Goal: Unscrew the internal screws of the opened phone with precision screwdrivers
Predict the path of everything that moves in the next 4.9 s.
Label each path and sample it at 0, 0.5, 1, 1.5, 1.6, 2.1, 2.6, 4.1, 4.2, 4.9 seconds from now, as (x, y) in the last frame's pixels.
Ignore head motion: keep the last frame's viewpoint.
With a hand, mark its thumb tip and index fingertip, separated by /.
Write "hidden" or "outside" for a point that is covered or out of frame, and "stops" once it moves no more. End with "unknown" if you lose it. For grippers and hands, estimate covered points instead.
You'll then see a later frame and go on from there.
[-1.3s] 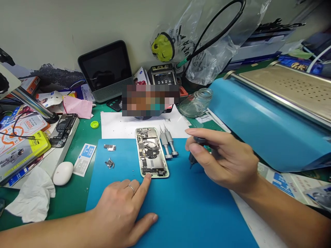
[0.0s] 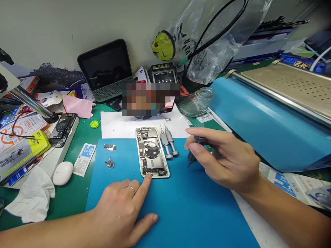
dark gray precision screwdriver: (195, 150) (195, 150) (195, 150) (195, 150) (195, 150) (195, 150) (193, 149) (188, 148) (188, 147) (183, 149)
right hand: (190, 145)/(186, 128) (190, 145)/(186, 129) (189, 145)/(185, 130) (190, 145)/(187, 129) (190, 146)/(187, 129) (191, 145)/(187, 128) (190, 145)/(187, 127) (182, 146)/(179, 134) (182, 146)/(179, 135) (177, 149)/(172, 134)

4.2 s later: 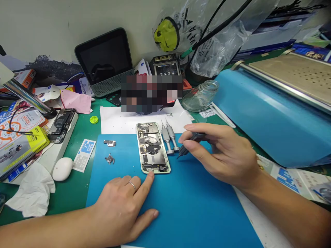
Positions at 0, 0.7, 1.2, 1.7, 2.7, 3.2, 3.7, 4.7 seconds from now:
dark gray precision screwdriver: (190, 143) (185, 144) (201, 128) (202, 133) (155, 162) (149, 163) (161, 155) (167, 163)
left hand: (159, 210)/(155, 174) (157, 207)/(151, 169) (157, 208)/(152, 170) (156, 206)/(154, 169) (156, 212)/(155, 176) (157, 212)/(154, 181) (135, 175)/(133, 173) (140, 172)/(142, 170)
right hand: (184, 142)/(181, 129) (179, 144)/(173, 129) (191, 129)/(199, 106) (185, 137)/(202, 110) (151, 165)/(144, 159) (145, 166)/(140, 158) (154, 157)/(157, 140) (162, 167)/(167, 152)

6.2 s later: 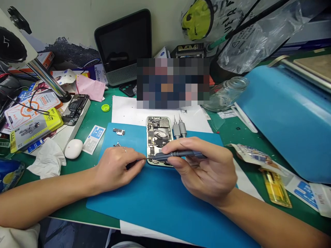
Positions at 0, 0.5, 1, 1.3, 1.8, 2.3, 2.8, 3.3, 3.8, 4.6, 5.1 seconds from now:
dark gray precision screwdriver: (175, 154) (173, 151) (174, 150) (175, 149) (174, 143) (165, 145) (165, 145) (163, 146) (160, 149) (155, 150) (155, 149)
left hand: (144, 160)/(147, 161) (143, 160)/(147, 160) (144, 160)/(147, 161) (145, 161)/(148, 157) (150, 173)/(153, 162) (158, 188)/(155, 162) (158, 188)/(154, 162) (157, 187)/(154, 162) (156, 188)/(153, 162) (157, 187)/(154, 163) (155, 185)/(152, 165)
right hand: (167, 155)/(166, 150) (166, 158)/(180, 133) (165, 156)/(180, 130) (168, 155)/(190, 130) (165, 148)/(174, 129) (160, 151)/(162, 132) (161, 150)/(161, 133) (165, 152)/(164, 130) (161, 153)/(153, 136) (160, 152)/(147, 145) (158, 153)/(147, 143)

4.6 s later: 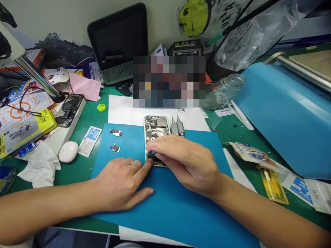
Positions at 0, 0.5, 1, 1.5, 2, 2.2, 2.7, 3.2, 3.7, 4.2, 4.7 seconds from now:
dark gray precision screwdriver: (153, 153) (153, 151) (154, 152) (157, 150) (159, 151) (160, 153) (200, 140) (211, 120) (186, 127) stops
right hand: (159, 155)/(145, 148) (156, 155)/(145, 146) (158, 156)/(144, 146) (157, 154)/(146, 137) (156, 155)/(145, 138) (156, 157)/(146, 141) (178, 144)/(214, 115) (202, 115)/(189, 118) (184, 122)/(180, 123) (185, 121)/(176, 118) (184, 125)/(173, 117)

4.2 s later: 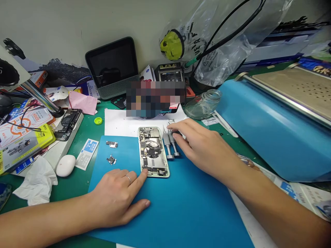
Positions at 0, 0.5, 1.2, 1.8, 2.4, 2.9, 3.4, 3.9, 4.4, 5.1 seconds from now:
right hand: (176, 133)/(168, 130) (176, 136)/(166, 128) (172, 137)/(165, 133) stops

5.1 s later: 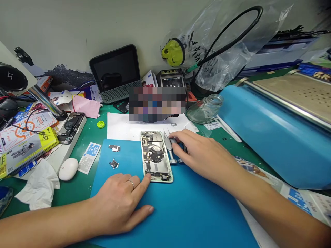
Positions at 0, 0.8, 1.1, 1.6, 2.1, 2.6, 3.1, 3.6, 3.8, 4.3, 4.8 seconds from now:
right hand: (174, 141)/(169, 138) (175, 142)/(169, 139) (175, 141)/(169, 139) (175, 142)/(170, 139) (175, 143)/(171, 141) (175, 140)/(170, 140) (174, 141)/(170, 140) (175, 141)/(171, 141) (172, 142)/(170, 143) (168, 147)/(172, 145) (170, 144)/(169, 140)

